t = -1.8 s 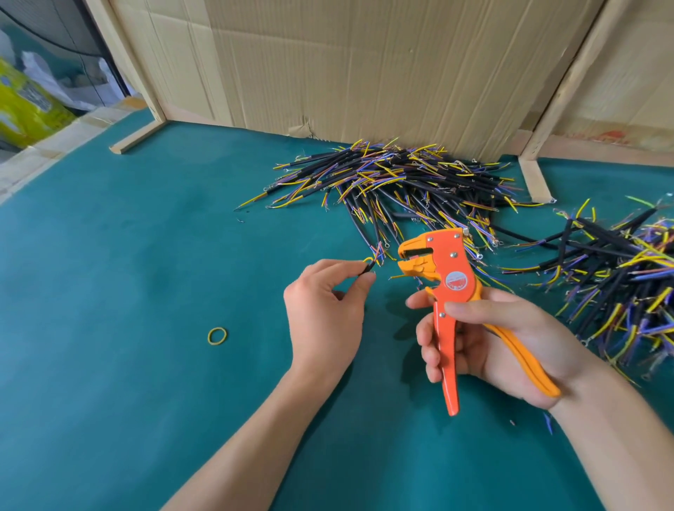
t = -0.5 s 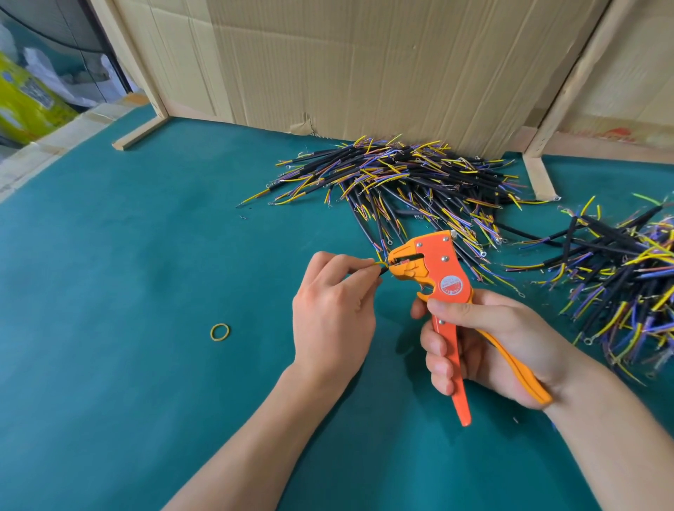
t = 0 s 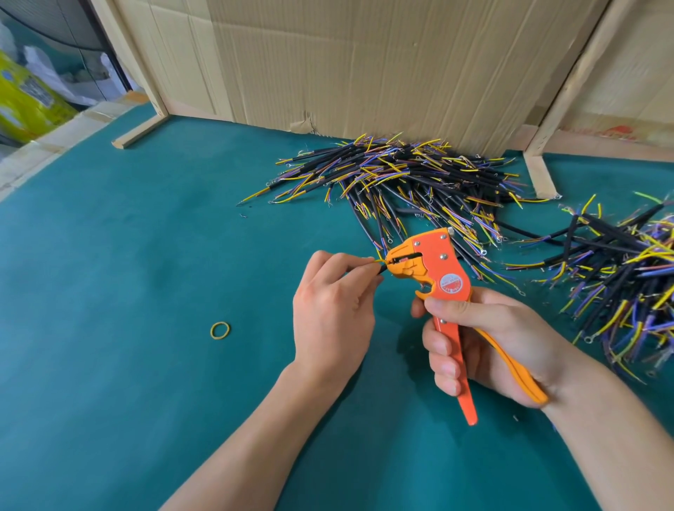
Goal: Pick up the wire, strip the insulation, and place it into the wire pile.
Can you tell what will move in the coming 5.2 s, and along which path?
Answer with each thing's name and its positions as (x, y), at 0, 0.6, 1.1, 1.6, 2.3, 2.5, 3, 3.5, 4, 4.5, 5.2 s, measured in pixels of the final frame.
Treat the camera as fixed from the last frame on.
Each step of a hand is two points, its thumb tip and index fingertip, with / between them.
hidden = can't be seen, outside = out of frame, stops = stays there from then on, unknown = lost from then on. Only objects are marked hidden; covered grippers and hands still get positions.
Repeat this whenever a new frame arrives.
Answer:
orange wire stripper: (453, 302) (476, 283) (453, 299) (454, 300) (455, 300) (459, 294) (470, 279) (478, 279) (477, 277) (470, 276) (567, 244)
black-sleeved wire with colored leads: (378, 272) (368, 264) (376, 268) (378, 269) (381, 269) (383, 269) (373, 268) (470, 236) hidden hidden hidden
black-sleeved wire with colored leads: (362, 225) (362, 225) (362, 225) (362, 225) (362, 225) (362, 225) (362, 225) (362, 225) (362, 225) (366, 230) (446, 277)
left hand: (370, 274)/(373, 268) (372, 267)/(378, 265) (382, 267)/(386, 270) (384, 268)/(391, 268) (379, 270)/(389, 276) (382, 271)/(390, 275) (375, 270)/(378, 271) (473, 242)/(501, 235) (448, 196)/(437, 194) (376, 254)/(353, 264) (409, 306)/(422, 303)
right hand: (423, 308)/(410, 315) (454, 298)/(431, 290) (430, 323)/(404, 309) (425, 314)/(418, 309) (421, 314)/(433, 326) (424, 305)/(459, 320) (446, 289)/(422, 283) (446, 296)/(427, 290) (440, 296)/(429, 290) (448, 288)/(417, 285) (543, 248)/(495, 230)

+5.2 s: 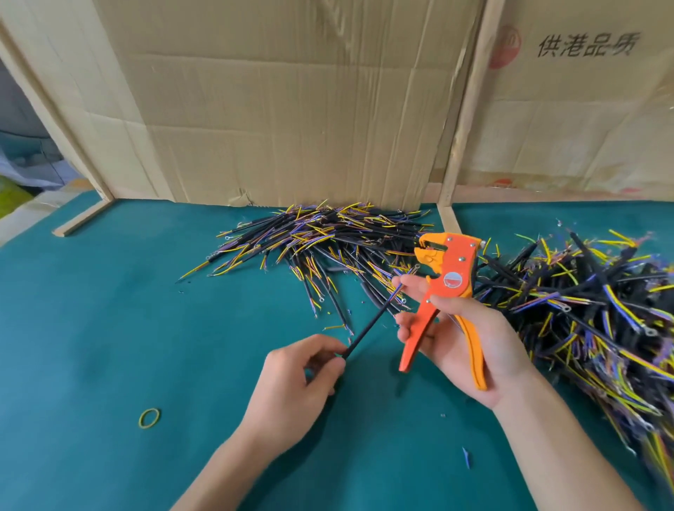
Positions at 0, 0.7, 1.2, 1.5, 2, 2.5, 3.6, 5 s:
orange wire stripper: (450, 293) (402, 307) (383, 319) (390, 315) (396, 311) (380, 321) (389, 316) (379, 323)
black-sleeved wire with colored leads: (363, 332) (351, 366) (297, 308) (316, 314) (313, 330) (319, 323) (314, 328) (305, 330)
left hand: (336, 364)/(345, 359) (355, 329)/(359, 331) (284, 289)/(271, 297) (309, 300)/(287, 287) (332, 312)/(342, 312) (330, 313)/(343, 303) (328, 320)/(340, 315) (323, 318)/(316, 319)
right hand: (429, 299)/(397, 285) (385, 325)/(355, 295) (369, 338)/(338, 325) (378, 325)/(344, 320) (380, 318)/(351, 307) (360, 338)/(337, 316) (372, 326)/(344, 311) (360, 335)/(334, 323)

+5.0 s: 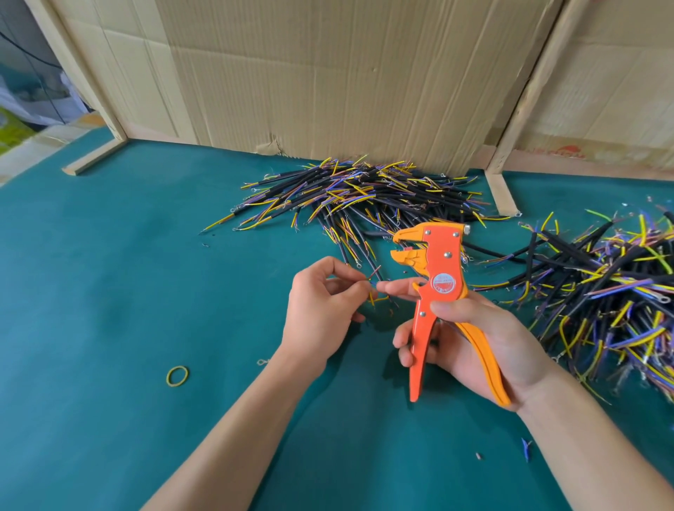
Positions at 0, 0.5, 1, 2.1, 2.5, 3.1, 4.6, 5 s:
orange wire stripper: (442, 298) (458, 292) (443, 302) (439, 312) (441, 311) (447, 301) stops
left hand: (366, 286)/(360, 287) (371, 294)/(368, 293) (360, 279)/(358, 281) (367, 279)/(368, 283) (367, 281)/(370, 283) (362, 283)/(362, 283) (382, 282)/(377, 287) (377, 286)/(384, 287)
right hand: (425, 310)/(384, 293) (443, 299)/(402, 282) (422, 313)/(390, 302) (408, 308)/(384, 324) (406, 303)/(386, 320) (432, 312)/(403, 305) (424, 312)/(394, 279) (425, 311)/(394, 275)

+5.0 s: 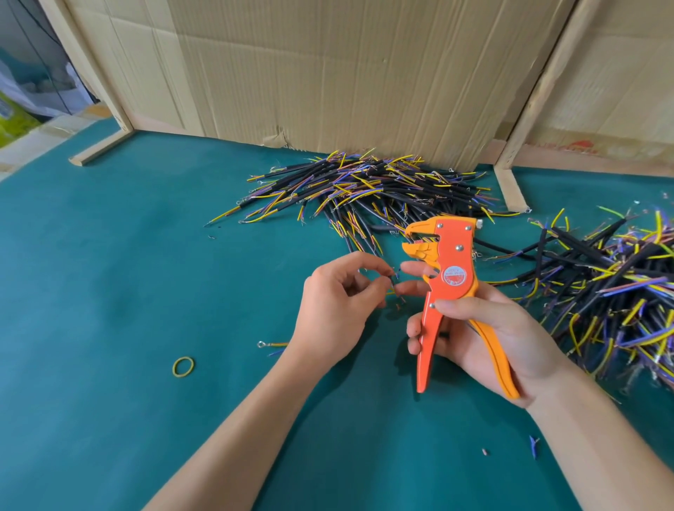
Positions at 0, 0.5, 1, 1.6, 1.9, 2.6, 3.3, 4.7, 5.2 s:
orange wire stripper: (453, 292) (452, 292) (451, 292) (453, 294) (452, 293) (449, 296) (450, 296) (448, 311) (451, 309)
black-sleeved wire with colored leads: (353, 292) (360, 290) (360, 290) (368, 297) (371, 302) (365, 312) (341, 300) (359, 285) (361, 285)
left hand: (384, 280)/(391, 281) (373, 286)/(401, 278) (370, 288)/(392, 266) (373, 296)/(399, 272) (380, 278)/(391, 275) (388, 286)/(398, 282) (363, 262)/(362, 262) (369, 267)/(370, 264) (371, 266)/(372, 265)
right hand: (433, 305)/(402, 269) (434, 305)/(401, 273) (430, 302)/(399, 279) (430, 303)/(398, 280) (431, 304)/(397, 280) (428, 305)/(390, 283) (433, 307)/(400, 289) (424, 316)/(389, 319) (427, 306)/(389, 313)

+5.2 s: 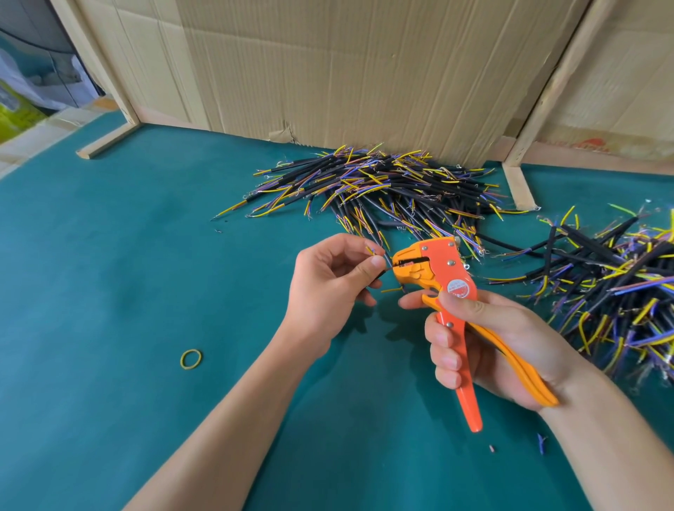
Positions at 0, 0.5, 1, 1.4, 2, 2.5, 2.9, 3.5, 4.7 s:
orange wire stripper: (460, 305) (459, 306) (461, 303) (457, 303) (478, 296) (500, 299) (477, 290) (491, 286) (512, 278)
black-sleeved wire with colored leads: (369, 280) (368, 280) (369, 280) (369, 285) (355, 296) (599, 121) hidden hidden hidden
black-sleeved wire with colored leads: hidden hidden hidden hidden hidden hidden (407, 224) (417, 294) (392, 253)
left hand: (379, 261)/(380, 260) (378, 260)/(379, 257) (377, 260)/(376, 261) (376, 261)/(372, 263) (382, 251)/(389, 253) (630, 129)/(616, 144) (412, 216)/(407, 229) (404, 315)/(419, 292) (389, 275)/(378, 292)
right hand: (437, 301)/(397, 308) (437, 309)/(399, 311) (431, 308)/(395, 297) (427, 311)/(393, 300) (446, 307)/(418, 292) (456, 307)/(439, 297) (455, 293)/(424, 287) (473, 290)/(429, 276) (494, 279)/(459, 258)

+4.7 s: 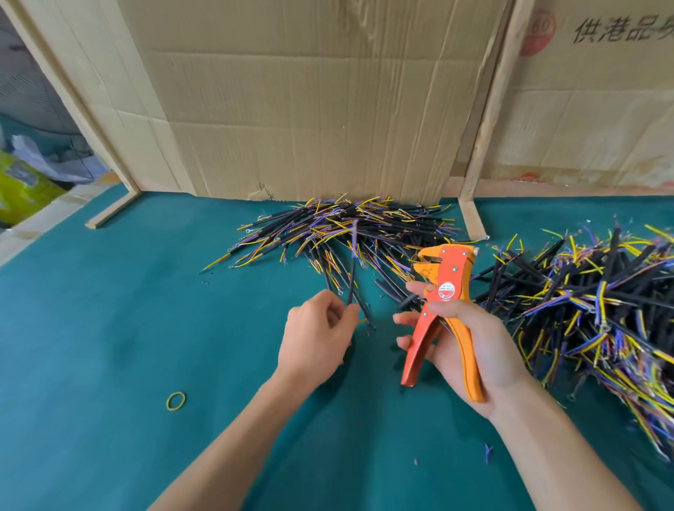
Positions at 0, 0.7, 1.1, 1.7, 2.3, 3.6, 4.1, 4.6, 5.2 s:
orange wire stripper: (445, 303) (444, 299) (420, 306) (431, 304) (425, 307) (440, 302) (437, 301) (406, 315) (430, 302)
black-sleeved wire with colored leads: (351, 290) (385, 321) (370, 337) (358, 351) (344, 347) (363, 348) (330, 266) (302, 309) (363, 327)
left hand: (351, 310)/(341, 326) (381, 317)/(366, 336) (378, 322)/(378, 322) (375, 310)/(375, 311) (359, 298)/(361, 299) (383, 328)/(381, 300) (308, 263)/(330, 255) (316, 274)/(328, 264) (370, 319)/(378, 308)
right hand: (427, 306)/(404, 290) (435, 295)/(396, 284) (412, 306)/(373, 296) (422, 297)/(380, 286) (415, 304)/(379, 291) (434, 293)/(394, 282) (424, 300)/(393, 286) (388, 312)/(360, 310) (414, 301)/(385, 283)

